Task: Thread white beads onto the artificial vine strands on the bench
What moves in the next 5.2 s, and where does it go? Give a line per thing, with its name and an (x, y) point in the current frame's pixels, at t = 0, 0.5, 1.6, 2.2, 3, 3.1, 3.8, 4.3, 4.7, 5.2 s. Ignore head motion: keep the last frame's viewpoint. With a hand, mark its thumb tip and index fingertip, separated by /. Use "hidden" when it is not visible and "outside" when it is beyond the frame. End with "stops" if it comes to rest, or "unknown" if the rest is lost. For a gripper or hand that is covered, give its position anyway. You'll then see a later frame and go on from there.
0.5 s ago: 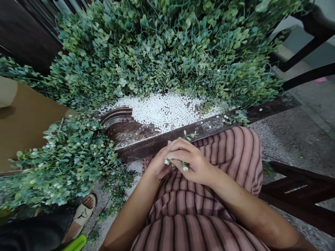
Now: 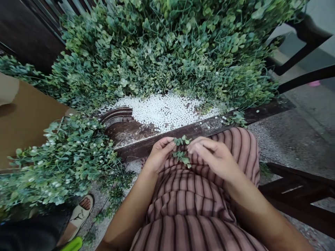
green artificial vine sprig: (181, 150) (185, 148) (170, 165) (162, 149) stops
left hand: (179, 144)/(177, 144) (186, 156)/(190, 154) (151, 130)/(154, 129) (154, 131)/(154, 128) (153, 131)/(154, 128) (153, 131)/(154, 128) (154, 131)/(155, 129) stops
right hand: (193, 150)/(188, 157) (186, 147)/(185, 148) (161, 150)/(165, 151) (154, 133)/(156, 138) (156, 131)/(157, 134) (156, 132)/(158, 134) (156, 132)/(158, 135) (157, 132)/(158, 135) (155, 132)/(157, 135) (151, 132)/(155, 135)

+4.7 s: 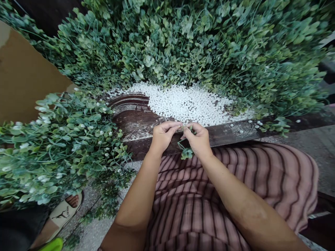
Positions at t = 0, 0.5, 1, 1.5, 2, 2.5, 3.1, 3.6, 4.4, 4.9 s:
green artificial vine sprig: (186, 149) (188, 149) (189, 150) (191, 149) (192, 149) (195, 149) (196, 149) (199, 149) (197, 150) (110, 99)
left hand: (180, 126)/(181, 124) (179, 127)/(181, 125) (180, 128)/(183, 127) (182, 127)/(181, 125) (182, 129)/(181, 127) (183, 127)/(182, 124) (186, 129)/(181, 129) (185, 128)/(181, 128) (188, 127)/(183, 127) (77, 92)/(73, 97)
right hand: (183, 127)/(183, 131) (181, 126)/(181, 131) (180, 128)/(181, 134) (182, 127)/(182, 133) (180, 127)/(182, 133) (182, 126)/(183, 133) (179, 129)/(182, 135) (179, 128)/(184, 133) (183, 128)/(184, 134) (204, 122)/(193, 123)

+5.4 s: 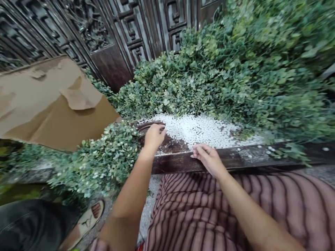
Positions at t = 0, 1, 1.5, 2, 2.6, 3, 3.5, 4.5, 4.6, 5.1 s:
green artificial vine sprig: hidden (175, 137) (190, 151) (195, 152) (198, 150) (201, 150) (203, 157) (199, 162) (198, 163) (199, 160)
left hand: (163, 130)/(162, 127) (176, 132)/(175, 132) (191, 149)/(191, 145) (184, 148)/(183, 144) (186, 144)/(186, 143) (185, 142)/(186, 139) (186, 139)/(186, 140) (186, 139)/(187, 139) (186, 139)/(187, 139) (200, 146)/(194, 147)
right hand: (197, 148)/(193, 149) (195, 145)/(193, 141) (194, 149)/(193, 146) (200, 144)/(201, 148) (203, 145)/(204, 150) (207, 144)/(207, 150) (205, 147)/(205, 153) (199, 150)/(201, 155) stops

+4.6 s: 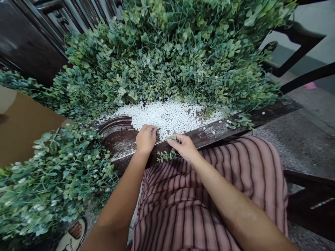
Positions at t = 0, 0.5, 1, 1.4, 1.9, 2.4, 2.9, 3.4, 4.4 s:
green artificial vine sprig: (168, 153) (168, 150) (168, 150) (168, 150) (168, 150) (168, 151) (168, 151) (168, 151) (170, 145)
left hand: (155, 129)/(156, 130) (166, 135)/(163, 137) (166, 136)/(163, 138) (166, 136)/(163, 138) (167, 137)/(164, 139) (167, 138)/(165, 135) (168, 140)/(167, 137) (170, 140)/(168, 137) (164, 143)/(160, 142)
right hand: (166, 140)/(169, 143) (167, 138)/(167, 144) (167, 139)/(167, 143) (168, 140)/(167, 143) (168, 140)/(168, 144) (169, 140)/(167, 143) (169, 141)/(168, 144) (169, 140)/(168, 144) (164, 148)/(166, 142)

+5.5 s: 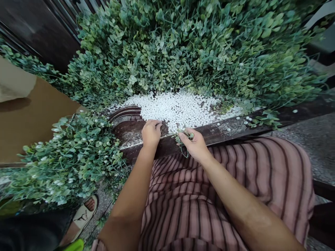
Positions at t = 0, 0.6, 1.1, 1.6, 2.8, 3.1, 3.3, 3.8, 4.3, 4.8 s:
left hand: (161, 124)/(164, 124) (176, 134)/(174, 132) (175, 135)/(174, 133) (177, 135)/(176, 135) (177, 133)/(177, 132) (178, 134)/(177, 133) (179, 134)/(177, 134) (179, 134)/(177, 134) (181, 135)/(178, 136) (174, 136)/(172, 132)

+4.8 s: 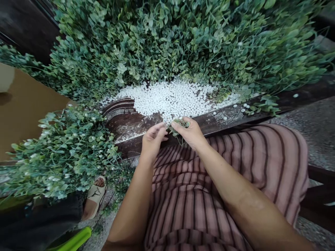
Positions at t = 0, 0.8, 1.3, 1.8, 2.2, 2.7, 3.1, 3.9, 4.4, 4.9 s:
green artificial vine sprig: (178, 127) (184, 128) (187, 127) stops
left hand: (167, 127)/(166, 123) (162, 124)/(163, 120) (164, 123)/(165, 122) (165, 120)/(164, 118) (176, 125)/(173, 123) (175, 125)/(172, 123) (176, 125)/(174, 122) (176, 121)/(175, 123) (175, 120)/(175, 121) (178, 122)/(176, 124)
right hand: (170, 123)/(178, 127) (177, 127)/(179, 130) stops

